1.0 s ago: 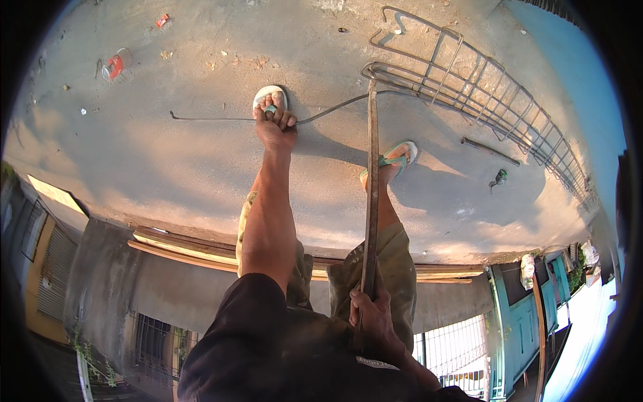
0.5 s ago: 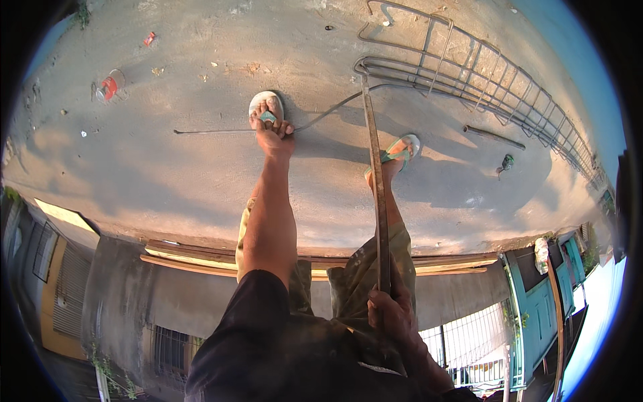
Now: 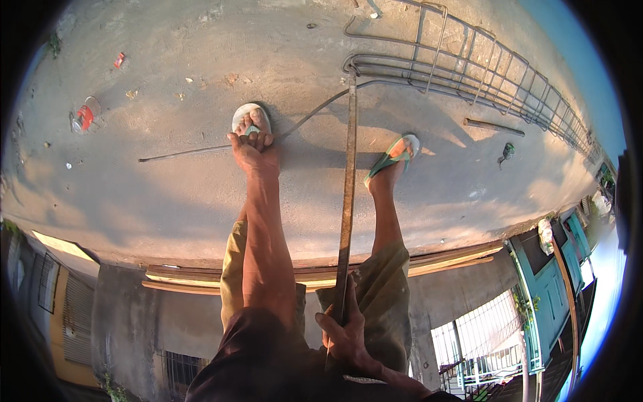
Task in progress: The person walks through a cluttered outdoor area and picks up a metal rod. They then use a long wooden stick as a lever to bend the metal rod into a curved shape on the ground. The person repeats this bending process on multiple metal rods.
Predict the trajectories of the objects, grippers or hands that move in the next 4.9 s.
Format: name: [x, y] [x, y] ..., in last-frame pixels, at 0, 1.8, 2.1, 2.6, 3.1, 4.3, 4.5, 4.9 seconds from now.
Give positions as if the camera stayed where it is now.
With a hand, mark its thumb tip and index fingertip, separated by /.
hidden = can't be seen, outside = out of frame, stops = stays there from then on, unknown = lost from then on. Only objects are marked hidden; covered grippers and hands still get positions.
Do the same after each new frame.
long rusty bending bar: [349, 196] [384, 222] [368, 247] [352, 229] [340, 193] [385, 216] [395, 210] [373, 202]
thin bent metal rod: [284, 136] [244, 101] [259, 141] [303, 131] [302, 112] [322, 130] [323, 127] [310, 133]
left hand: [229, 137]/[246, 133] [232, 112]/[208, 125] [248, 128]/[243, 156] [296, 132]/[286, 149] [305, 116]/[295, 132] [330, 140]/[316, 146] [329, 134]/[316, 142] [320, 140]/[301, 150]
right hand: [319, 318]/[346, 282] [395, 284]/[395, 251] [373, 300]/[372, 272] [344, 320]/[356, 283] [319, 295]/[333, 263] [389, 314]/[404, 275] [405, 315]/[419, 271] [388, 322]/[403, 284]

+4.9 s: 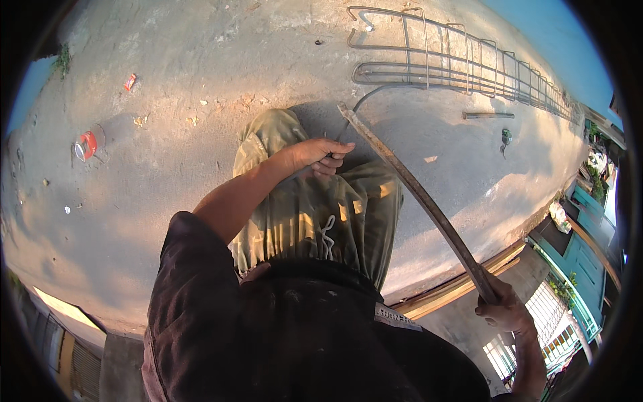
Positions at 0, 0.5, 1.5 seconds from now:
long rusty bending bar: [420, 194] [434, 194] [395, 181]
thin bent metal rod: [340, 137] [350, 133] [337, 121]
left hand: [352, 142]/[334, 156] [359, 139]/[342, 156] [347, 125]/[333, 143]
right hand: [479, 316]/[478, 270] [480, 300]/[479, 264] [412, 297]/[414, 264]

